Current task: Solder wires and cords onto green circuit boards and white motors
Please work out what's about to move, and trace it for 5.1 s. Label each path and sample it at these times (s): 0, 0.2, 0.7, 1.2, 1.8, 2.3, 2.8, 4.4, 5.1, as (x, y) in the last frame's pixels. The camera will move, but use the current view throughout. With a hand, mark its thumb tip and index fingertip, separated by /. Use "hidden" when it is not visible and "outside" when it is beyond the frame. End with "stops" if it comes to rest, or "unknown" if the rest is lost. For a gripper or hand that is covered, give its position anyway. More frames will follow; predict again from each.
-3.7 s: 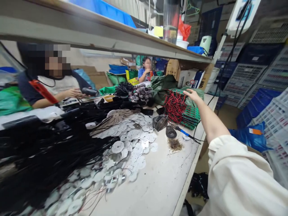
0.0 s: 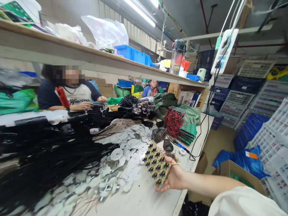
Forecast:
green circuit board with red wires: (157, 165) (154, 172) outside outside outside outside outside outside hidden
blue soldering iron: (181, 146) (181, 146) (181, 146) (181, 146) (181, 146) (183, 147) (183, 148) (182, 152) (182, 152)
right hand: (166, 156)/(156, 177) (165, 171)/(154, 185) outside outside/(144, 209) outside (182, 144)/(184, 142) (183, 144)/(180, 146) (164, 182)/(163, 186) (171, 206)/(169, 210)

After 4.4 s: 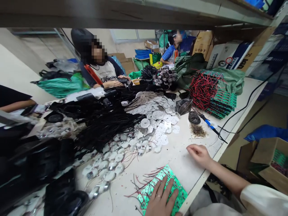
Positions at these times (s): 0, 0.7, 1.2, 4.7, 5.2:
right hand: (189, 150)/(187, 152) (195, 169)/(194, 171) (195, 167)/(194, 169) unknown

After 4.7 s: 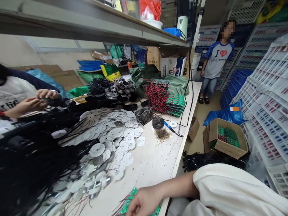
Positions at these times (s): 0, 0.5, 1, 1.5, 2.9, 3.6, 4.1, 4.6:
green circuit board with red wires: hidden hidden outside outside (139, 206) stops
blue soldering iron: (169, 127) (169, 127) (169, 127) (170, 124) (183, 141) (183, 141) hidden hidden

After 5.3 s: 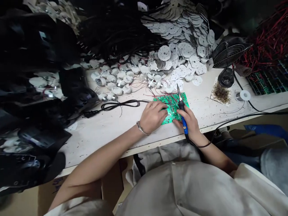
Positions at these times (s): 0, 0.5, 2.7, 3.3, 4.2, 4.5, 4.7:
green circuit board with red wires: (172, 108) (172, 104) (168, 101) (175, 104) stops
blue soldering iron: (184, 119) (185, 112) (174, 125) (204, 133) (199, 140) stops
black power cord with plug: (120, 105) (121, 102) (107, 116) (118, 105) stops
left hand: (168, 114)/(167, 115) (169, 95)/(168, 96) (169, 121)/(170, 120) (160, 117)/(159, 118) (160, 120)/(160, 122) stops
right hand: (175, 120)/(176, 110) (176, 115)/(179, 104) (149, 124)/(148, 122) (197, 127)/(195, 120) (188, 134)/(188, 132) unknown

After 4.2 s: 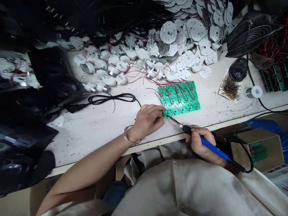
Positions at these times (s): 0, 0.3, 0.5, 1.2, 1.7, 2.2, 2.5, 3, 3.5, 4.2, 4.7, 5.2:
blue soldering iron: (205, 142) (205, 142) (205, 142) (202, 143) (202, 142) (200, 141) (201, 143) (200, 143) (201, 143) (199, 142) (197, 143) (199, 143)

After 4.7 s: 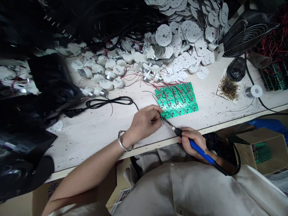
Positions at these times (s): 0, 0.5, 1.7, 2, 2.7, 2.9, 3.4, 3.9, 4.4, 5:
blue soldering iron: (195, 145) (197, 145) (196, 146) (197, 146) (197, 145) (196, 144) (195, 145) (198, 143) (198, 143) (200, 111)
right hand: (183, 138)/(182, 135) (186, 138)/(186, 134) (185, 139)/(184, 136) (186, 139)/(186, 136) (186, 137)/(186, 135) (185, 136)/(185, 134) (183, 137)/(183, 135) (186, 136)/(187, 132) (186, 136)/(187, 131) (188, 112)/(197, 99)

